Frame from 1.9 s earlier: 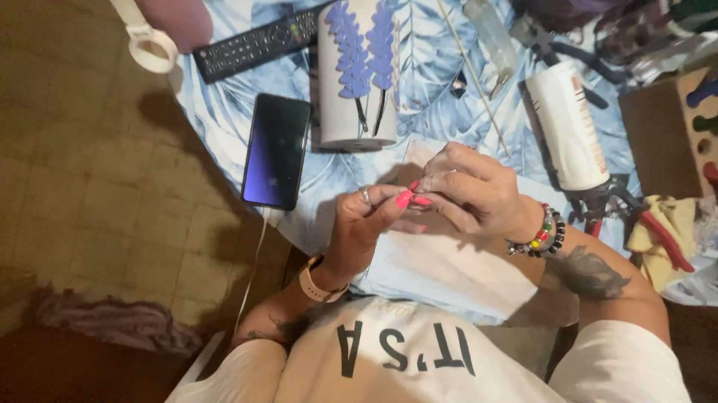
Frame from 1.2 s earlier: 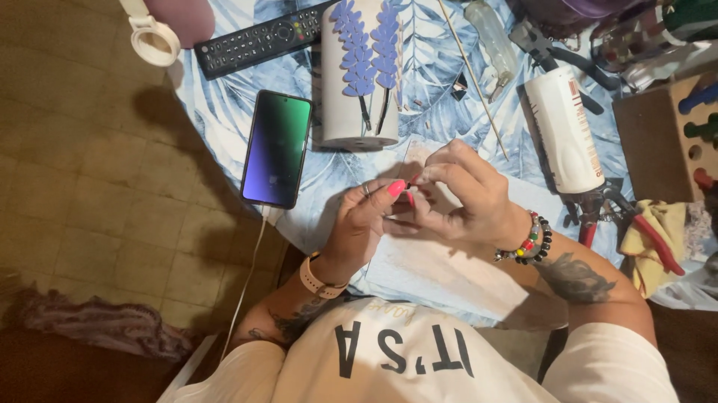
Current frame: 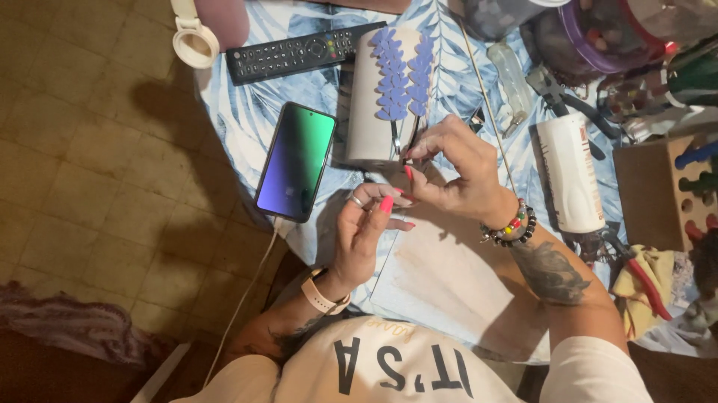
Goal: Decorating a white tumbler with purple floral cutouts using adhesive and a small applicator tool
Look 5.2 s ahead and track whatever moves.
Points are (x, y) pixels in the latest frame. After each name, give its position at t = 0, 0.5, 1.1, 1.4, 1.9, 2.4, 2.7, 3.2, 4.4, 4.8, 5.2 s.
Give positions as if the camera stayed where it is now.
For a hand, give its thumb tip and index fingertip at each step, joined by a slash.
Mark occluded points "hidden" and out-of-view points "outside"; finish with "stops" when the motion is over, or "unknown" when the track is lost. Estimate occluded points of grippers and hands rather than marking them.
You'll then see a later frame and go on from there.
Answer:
left hand: (384, 204)/(395, 196) (386, 199)/(385, 176) (388, 197)/(387, 172) (386, 197)/(386, 172) (387, 196)/(388, 173) (387, 196)/(388, 176) (385, 196)/(388, 175) (379, 199)/(379, 183) (382, 199)/(382, 187) (380, 205)/(381, 190) (422, 382)/(438, 353)
right hand: (402, 165)/(415, 155) (398, 162)/(409, 153) (398, 161)/(407, 152) (399, 165)/(409, 151) (398, 162)/(407, 152) (396, 162)/(406, 152) (396, 162)/(406, 150) (396, 163)/(420, 149) (393, 159)/(408, 156) (397, 176)/(431, 136) (419, 359)/(397, 281)

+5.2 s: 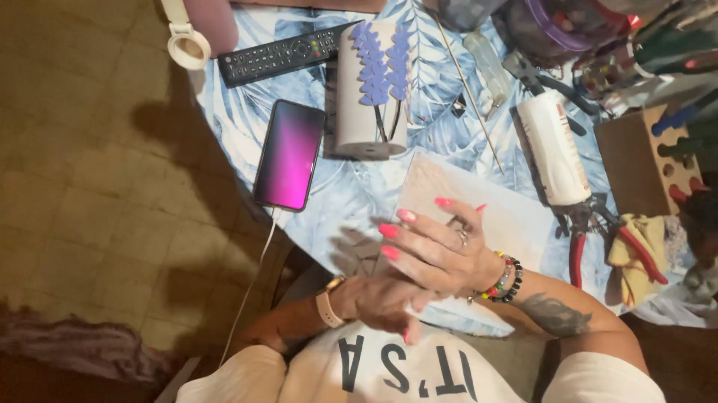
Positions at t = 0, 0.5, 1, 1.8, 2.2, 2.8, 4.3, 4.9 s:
white tumbler with purple flowers: (374, 87) (374, 87) (374, 89) (474, 121) (494, 122) (446, 102) (424, 99) (431, 104)
left hand: (415, 338)/(433, 320) (345, 206)/(330, 153) (349, 60)/(343, 54) (440, 116)/(471, 100) (460, 96)/(497, 95) (413, 74)/(461, 64) (373, 87)/(430, 61) (392, 76)/(442, 56)
right hand: (410, 317)/(386, 249) (496, 155)/(454, 130) (410, 72)/(387, 70) (588, 116)/(515, 85) (602, 111)/(548, 85) (500, 166)/(504, 143) (483, 180)/(480, 178) (503, 170)/(489, 175)

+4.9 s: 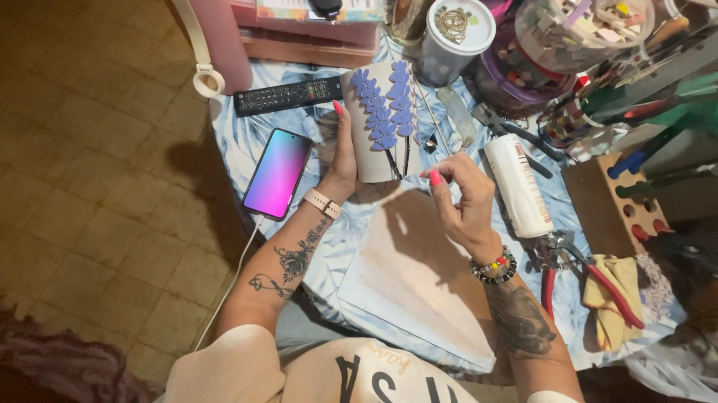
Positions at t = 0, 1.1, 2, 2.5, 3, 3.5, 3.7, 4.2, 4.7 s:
left hand: (345, 94)/(392, 86) (346, 90)/(400, 89) (350, 102)/(397, 93) (351, 102)/(390, 90) (341, 110)/(390, 97) (351, 104)/(395, 97) stops
right hand: (432, 171)/(425, 178) (414, 185)/(422, 178) (408, 184)/(420, 174) (484, 162)/(450, 170) (513, 140)/(507, 152) (418, 195)/(421, 179) (409, 200)/(414, 175) (401, 203)/(408, 177) (399, 201)/(407, 177)

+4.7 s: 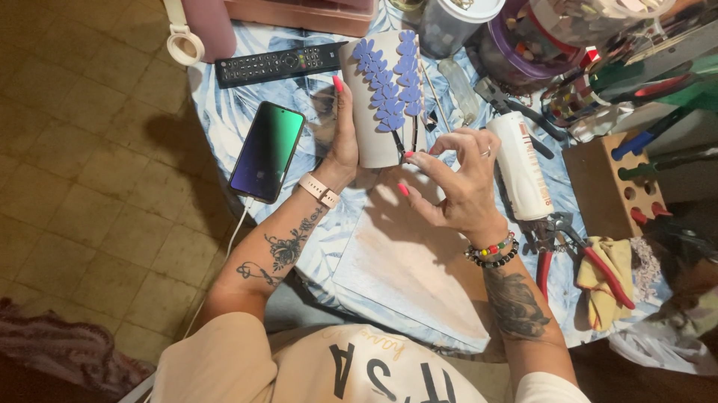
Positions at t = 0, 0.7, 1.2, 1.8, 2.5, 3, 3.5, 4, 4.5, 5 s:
left hand: (353, 75)/(403, 64) (339, 81)/(406, 75) (340, 82)/(397, 71) (340, 82)/(400, 72) (338, 81)/(399, 72) (335, 79)/(388, 63) (337, 80)/(395, 69) (337, 81)/(387, 66) (343, 82)/(390, 69) (346, 84)/(401, 75)
right hand: (403, 186)/(412, 159) (420, 168)/(425, 161) (416, 167)/(420, 162) (415, 167)/(418, 162) (399, 190)/(425, 171) (395, 214)/(400, 165) (408, 196)/(414, 162) (411, 172)/(422, 166) (396, 173)/(430, 160) (399, 174)/(427, 164)

